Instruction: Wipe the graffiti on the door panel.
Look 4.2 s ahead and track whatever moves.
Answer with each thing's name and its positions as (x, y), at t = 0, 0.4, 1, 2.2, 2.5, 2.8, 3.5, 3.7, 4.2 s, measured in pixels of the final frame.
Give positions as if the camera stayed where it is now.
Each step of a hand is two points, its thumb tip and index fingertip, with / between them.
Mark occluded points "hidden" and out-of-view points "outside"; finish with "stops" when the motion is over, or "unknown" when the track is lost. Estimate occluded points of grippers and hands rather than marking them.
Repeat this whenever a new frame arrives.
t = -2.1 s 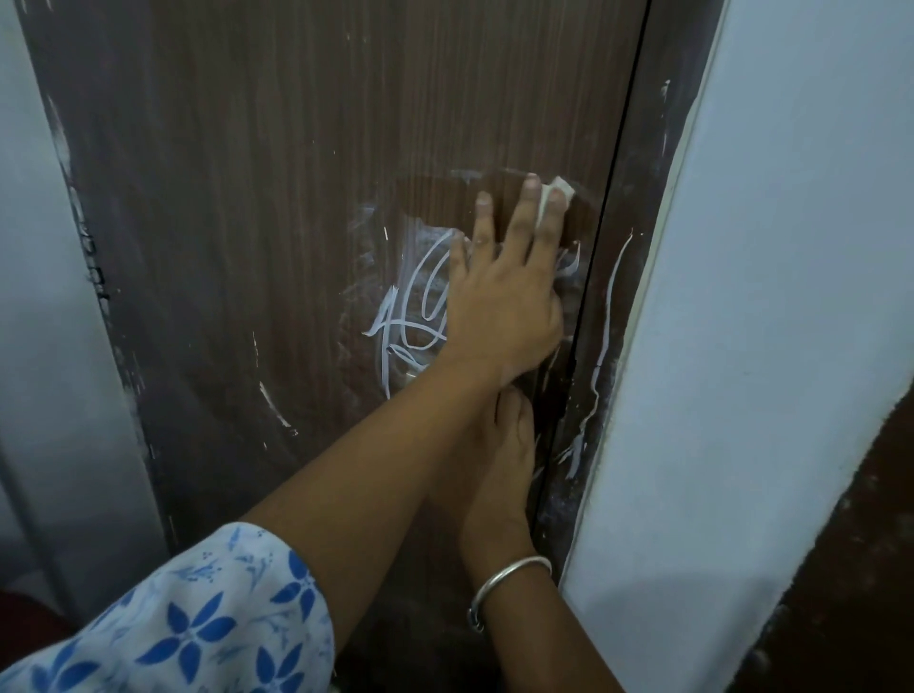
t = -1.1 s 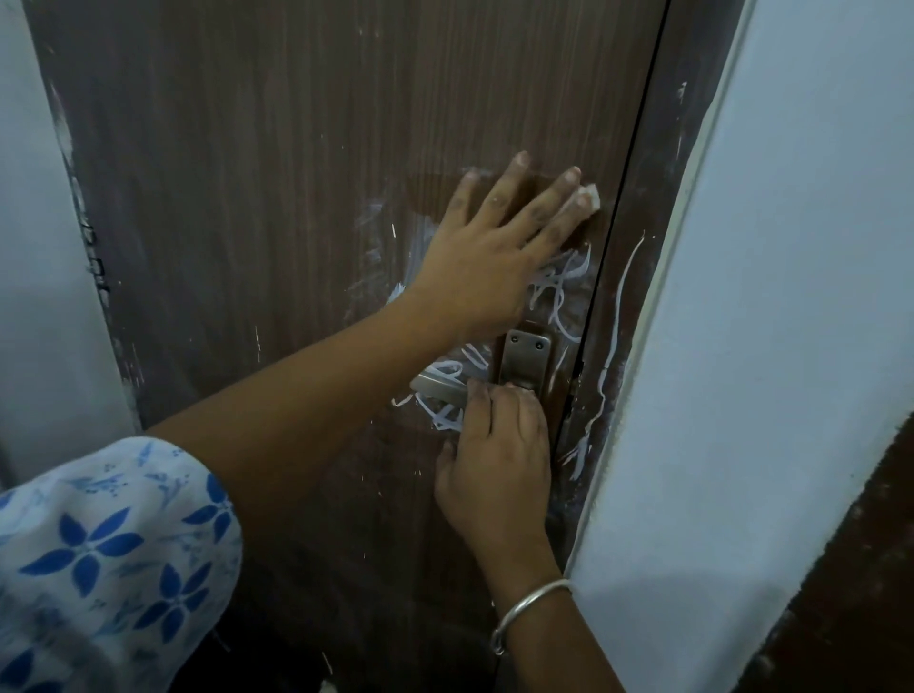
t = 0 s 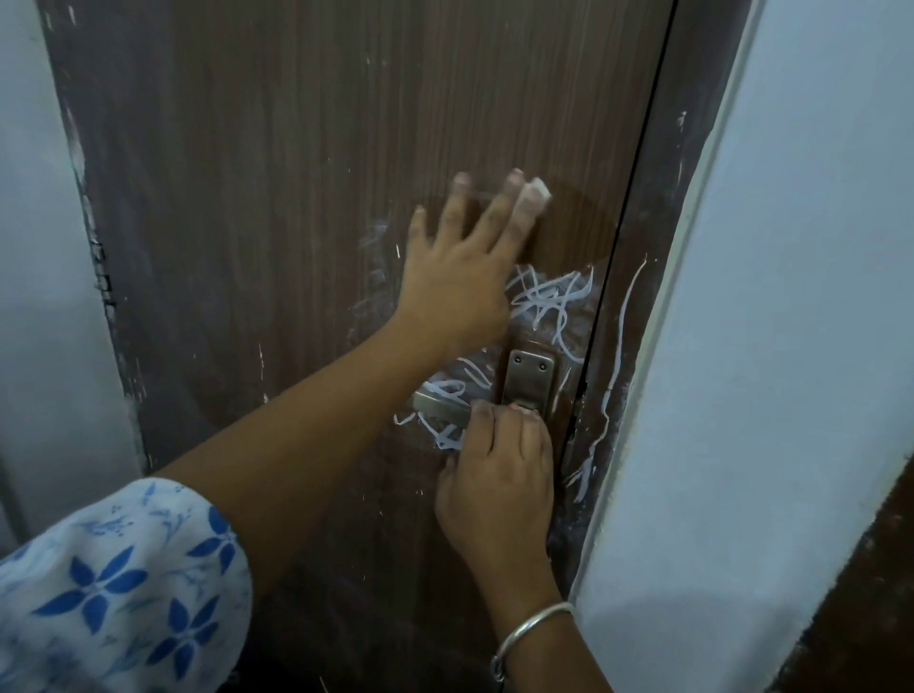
white wet wipe: (531, 199) (473, 189) (448, 244) (366, 233) (425, 253) (463, 258) (518, 266) (595, 281) (634, 240)
left hand: (516, 287)/(530, 185) (473, 285)/(472, 180) (438, 317)/(432, 226) (338, 327)/(350, 251) (349, 338)/(364, 260) (393, 329)/(401, 249) (450, 327)/(475, 233) (465, 331)/(488, 236) (502, 311)/(525, 241)
right hand: (460, 463)/(483, 413) (457, 467)/(482, 417) (448, 442)/(476, 403) (354, 301)/(357, 226) (370, 327)/(423, 247) (402, 331)/(464, 254) (450, 350)/(516, 265) (489, 352)/(592, 286) (518, 292)/(634, 245)

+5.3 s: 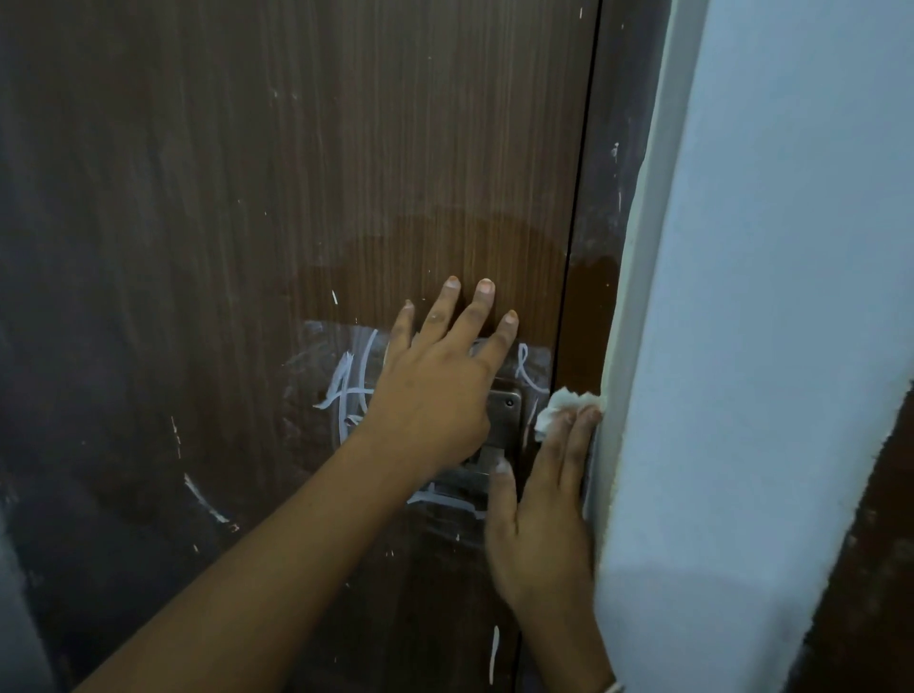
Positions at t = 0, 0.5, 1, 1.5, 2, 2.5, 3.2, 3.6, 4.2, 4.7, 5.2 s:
white wet wipe: (568, 414) (557, 474) (554, 514) (547, 542) (546, 550) (543, 482) (550, 385) (522, 356) (486, 358) (495, 351) (474, 350)
left hand: (482, 391)/(513, 299) (476, 395)/(509, 307) (488, 459)/(490, 442) (489, 449)/(456, 471) (485, 447)/(455, 468) (482, 448)/(459, 466) (483, 451)/(460, 476) (480, 453)/(462, 474) (486, 421)/(496, 342) (490, 427)/(510, 352) (438, 412)/(495, 355)
right hand: (494, 468)/(572, 408) (493, 525)/(568, 464) (496, 560)/(566, 513) (480, 580)/(558, 537) (456, 613)/(532, 552) (489, 553)/(530, 481) (514, 452)/(540, 377) (493, 428)/(508, 347) (452, 435)/(485, 356) (465, 463)/(471, 440) (461, 471)/(451, 460)

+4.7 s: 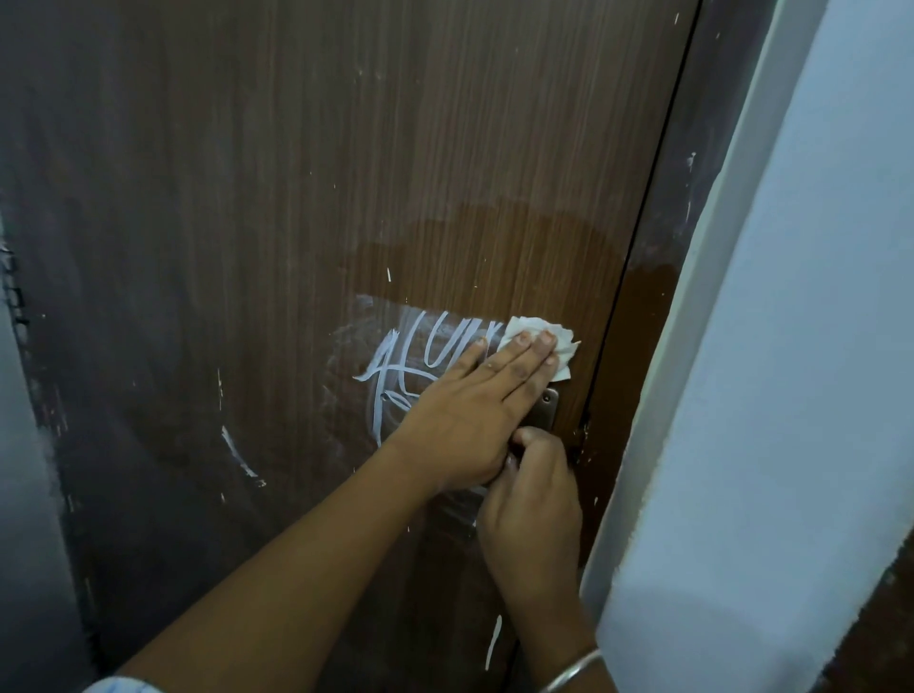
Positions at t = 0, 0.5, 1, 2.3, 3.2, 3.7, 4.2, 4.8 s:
white wet wipe: (540, 347) (519, 344) (471, 334) (378, 299) (393, 346) (418, 360) (448, 354) (480, 382)
left hand: (525, 420)/(555, 350) (475, 400)/(539, 351) (436, 392)/(493, 333) (394, 365)/(389, 289) (388, 424)/(407, 342) (408, 450)/(431, 363) (393, 399)/(460, 365) (422, 412)/(492, 390)
right hand: (500, 451)/(505, 431) (493, 458)/(483, 448) (484, 455)/(483, 457) (475, 451)/(482, 460) stops

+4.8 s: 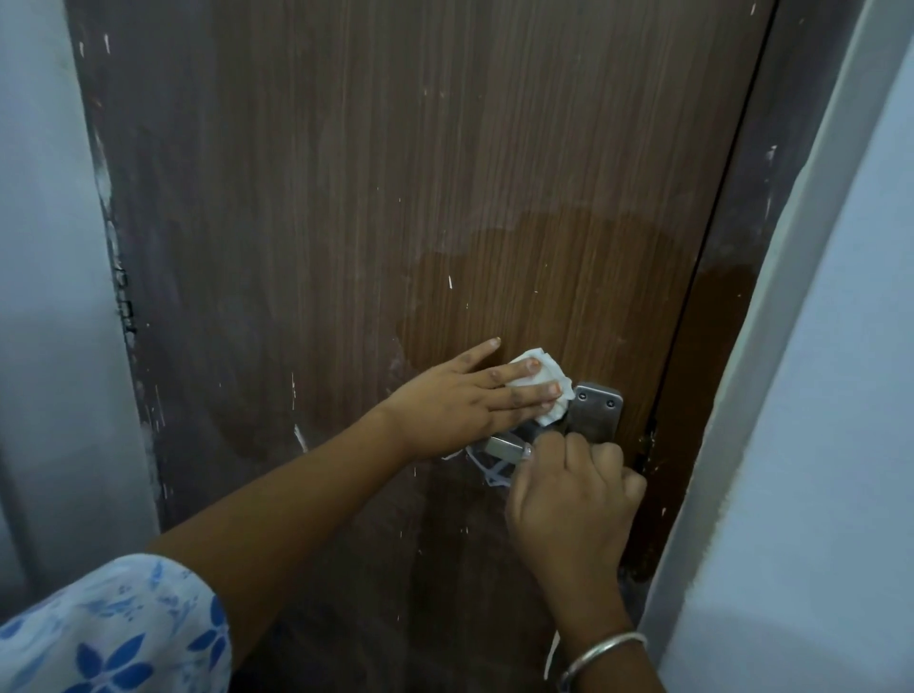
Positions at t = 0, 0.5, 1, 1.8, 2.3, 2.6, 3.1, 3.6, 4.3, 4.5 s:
white wet wipe: (540, 386) (539, 386) (499, 383) (534, 399) (496, 397) (454, 377) (440, 378) (417, 391) (442, 409) (435, 402)
left hand: (482, 415)/(552, 394) (478, 410)/(554, 397) (443, 420)/(511, 389) (552, 489)/(553, 409) (511, 471)/(515, 402) (477, 448)/(475, 371) (477, 455)/(459, 369) (456, 465)/(431, 378) (477, 497)/(458, 399) (508, 472)/(447, 389)

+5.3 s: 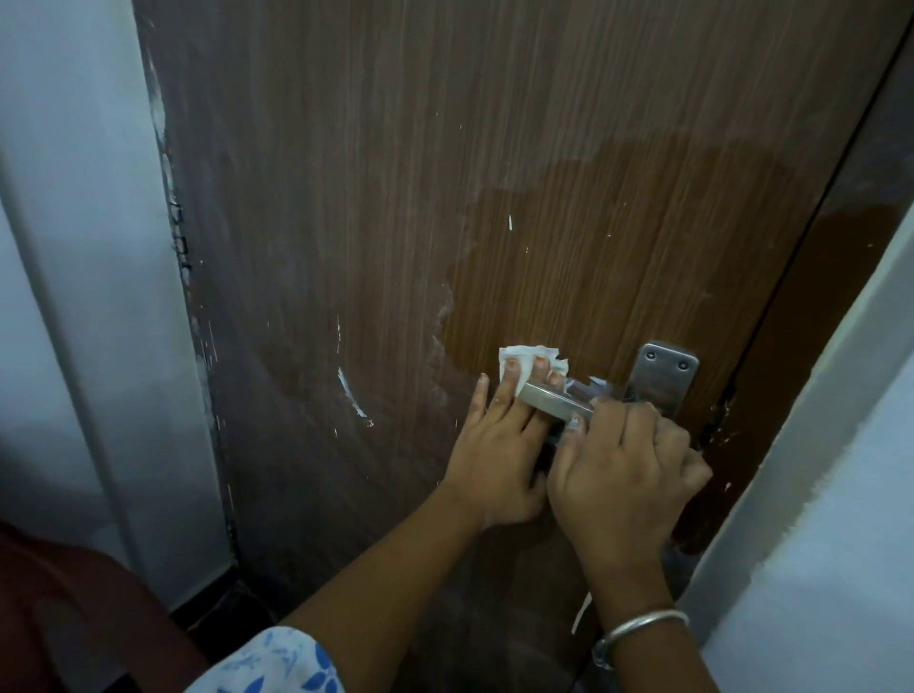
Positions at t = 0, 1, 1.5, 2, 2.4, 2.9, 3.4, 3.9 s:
white wet wipe: (531, 370) (542, 372) (591, 382) (586, 402) (541, 393) (527, 390) (503, 389) (480, 382)
left hand: (563, 465)/(563, 374) (497, 405)/(534, 353) (544, 396)/(561, 382) (495, 415)/(491, 368) (480, 441)/(482, 397) (468, 441)/(477, 400) (445, 442)/(453, 399) (426, 444)/(435, 401)
right hand: (586, 421)/(610, 422) (493, 456)/(510, 387) (526, 458)/(570, 400) (511, 485)/(569, 425) (486, 474)/(534, 404) (478, 489)/(518, 401) (459, 465)/(499, 389) (443, 453)/(472, 376)

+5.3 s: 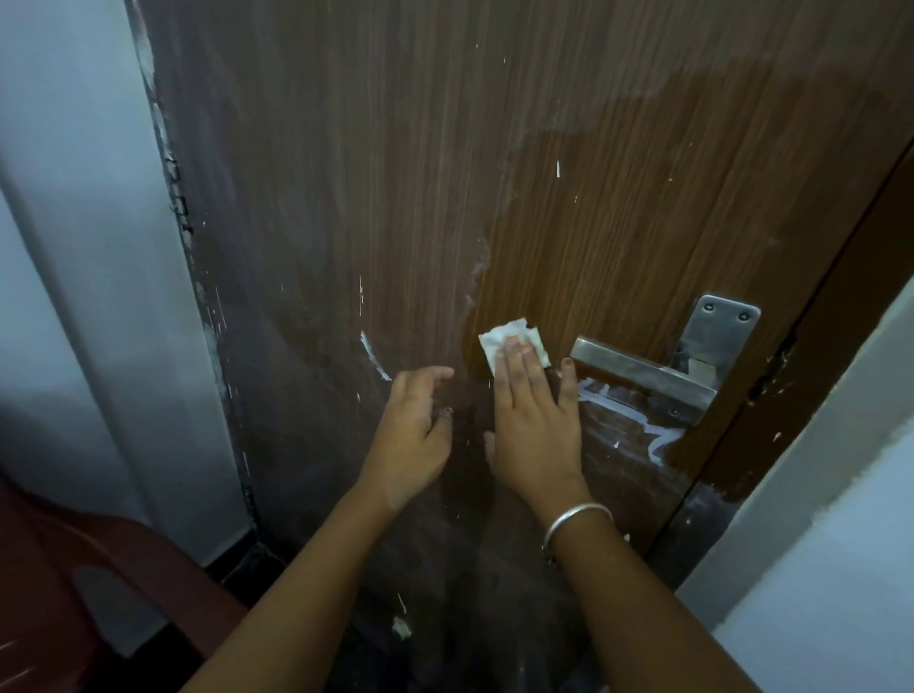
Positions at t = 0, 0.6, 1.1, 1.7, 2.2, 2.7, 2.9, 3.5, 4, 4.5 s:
white wet wipe: (514, 347) (511, 385) (537, 391) (568, 374) (572, 398) (584, 418) (609, 398) (619, 404) (579, 421) (613, 460)
left hand: (444, 408)/(453, 365) (465, 416)/(476, 373) (479, 415)/(500, 377) (498, 406)/(515, 367) (582, 353)/(601, 337) (577, 349)/(598, 334) (574, 348)/(596, 334) (572, 352)/(593, 338) (581, 357)/(596, 337) (592, 374)/(594, 337)
right hand: (495, 434)/(508, 351) (503, 471)/(507, 387) (528, 474)/(533, 391) (526, 463)/(563, 376) (526, 472)/(555, 395) (537, 501)/(575, 419) (544, 471)/(598, 398) (562, 477)/(610, 405) (529, 485)/(555, 416) (555, 535)/(598, 467)

